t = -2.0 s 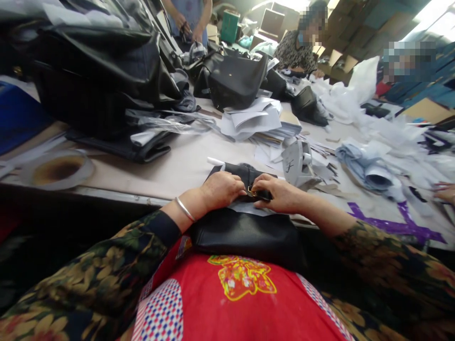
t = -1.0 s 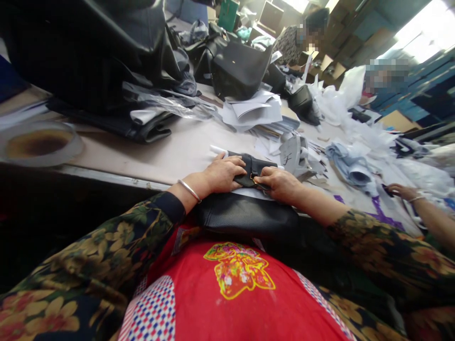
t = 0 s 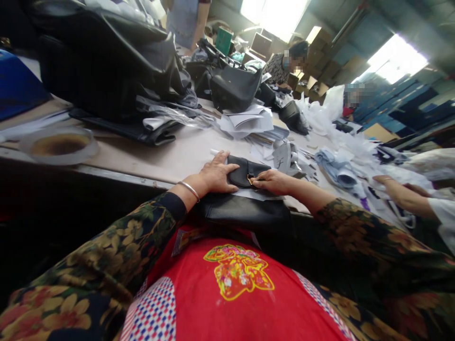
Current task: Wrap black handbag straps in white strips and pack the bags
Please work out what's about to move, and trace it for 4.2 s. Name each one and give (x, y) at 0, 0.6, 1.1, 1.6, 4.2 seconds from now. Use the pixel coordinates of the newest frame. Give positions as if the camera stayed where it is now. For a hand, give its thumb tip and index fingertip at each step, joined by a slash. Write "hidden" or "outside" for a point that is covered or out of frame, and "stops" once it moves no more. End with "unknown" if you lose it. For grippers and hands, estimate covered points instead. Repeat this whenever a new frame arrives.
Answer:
left hand: (237, 190)/(239, 166) (235, 190)/(236, 161) (231, 188)/(237, 163) (246, 186)/(248, 186) (233, 172)/(223, 172)
right hand: (252, 183)/(254, 187) (256, 194)/(255, 191) (253, 196)/(250, 194) (257, 192)/(250, 186) (284, 191)/(286, 188)

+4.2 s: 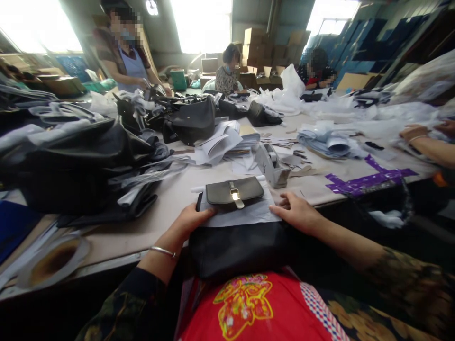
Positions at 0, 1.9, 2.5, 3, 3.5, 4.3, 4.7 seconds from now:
black flap handbag with gold buckle and white tissue: (238, 224) (196, 196) (196, 190) (192, 188) (189, 185) (188, 190) (189, 196)
left hand: (217, 208)/(210, 209) (174, 186)/(169, 190) (175, 182)/(166, 181) unknown

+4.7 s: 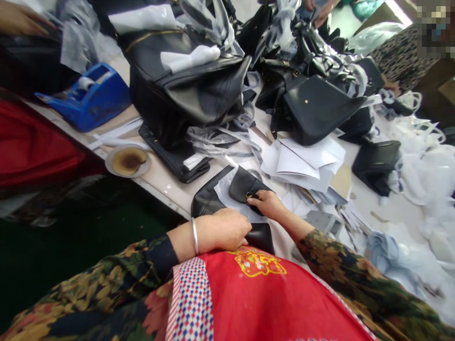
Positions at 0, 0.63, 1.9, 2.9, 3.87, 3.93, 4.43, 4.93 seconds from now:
left hand: (247, 245)/(243, 236) (241, 242)/(240, 237) (239, 241)/(237, 230) (239, 241)/(237, 231) (226, 199)/(237, 179) (226, 199)/(236, 179) (240, 209)/(241, 198) (234, 238)/(236, 222)
right hand: (248, 200)/(253, 206) (250, 205)/(251, 208) (249, 206)/(250, 208) (250, 205)/(256, 206) (245, 205)/(243, 208) (243, 204)/(242, 207) (249, 208)/(249, 208) (253, 208)/(248, 201)

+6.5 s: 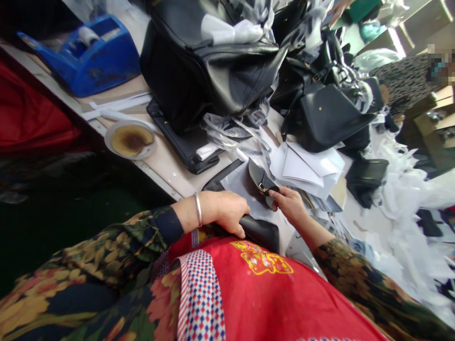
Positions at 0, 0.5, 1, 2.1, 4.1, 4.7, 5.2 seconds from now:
black flap handbag with gold buckle and white tissue: (247, 203) (246, 203) (245, 203) (246, 203) hidden (282, 222) (293, 212)
right hand: (268, 193)/(268, 197) (266, 194)/(266, 199) (261, 203)/(258, 203) (262, 207)/(255, 205) unknown

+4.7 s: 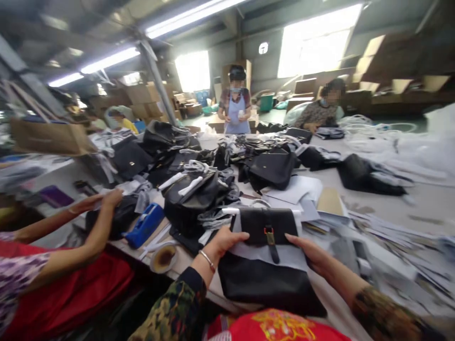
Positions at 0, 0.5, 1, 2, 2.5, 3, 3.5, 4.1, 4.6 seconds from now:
black flap handbag with gold buckle and white tissue: (267, 260) (265, 247) (266, 254) (264, 249) (263, 246) (262, 250) (264, 248) stops
left hand: (249, 235)/(248, 230) (247, 224)/(247, 223) (248, 235)/(246, 233) (243, 250)/(246, 249) (242, 224)/(241, 223) (277, 208)/(270, 216) (275, 209)/(270, 217) (270, 212)/(267, 214) (239, 241)/(239, 250)
right hand: (285, 237)/(280, 242) (287, 227)/(279, 229) (291, 243)/(282, 230) (283, 245)/(284, 250) (282, 249)/(288, 253) (289, 257)/(291, 252) (292, 256)/(291, 256) (279, 239)/(275, 236) unknown

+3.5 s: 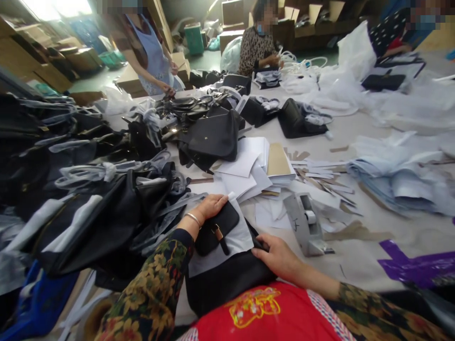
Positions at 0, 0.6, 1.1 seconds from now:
left hand: (227, 197)/(224, 207) (222, 203)/(220, 205) (193, 262)/(197, 268)
right hand: (255, 251)/(253, 247) (238, 237)/(234, 231) unknown

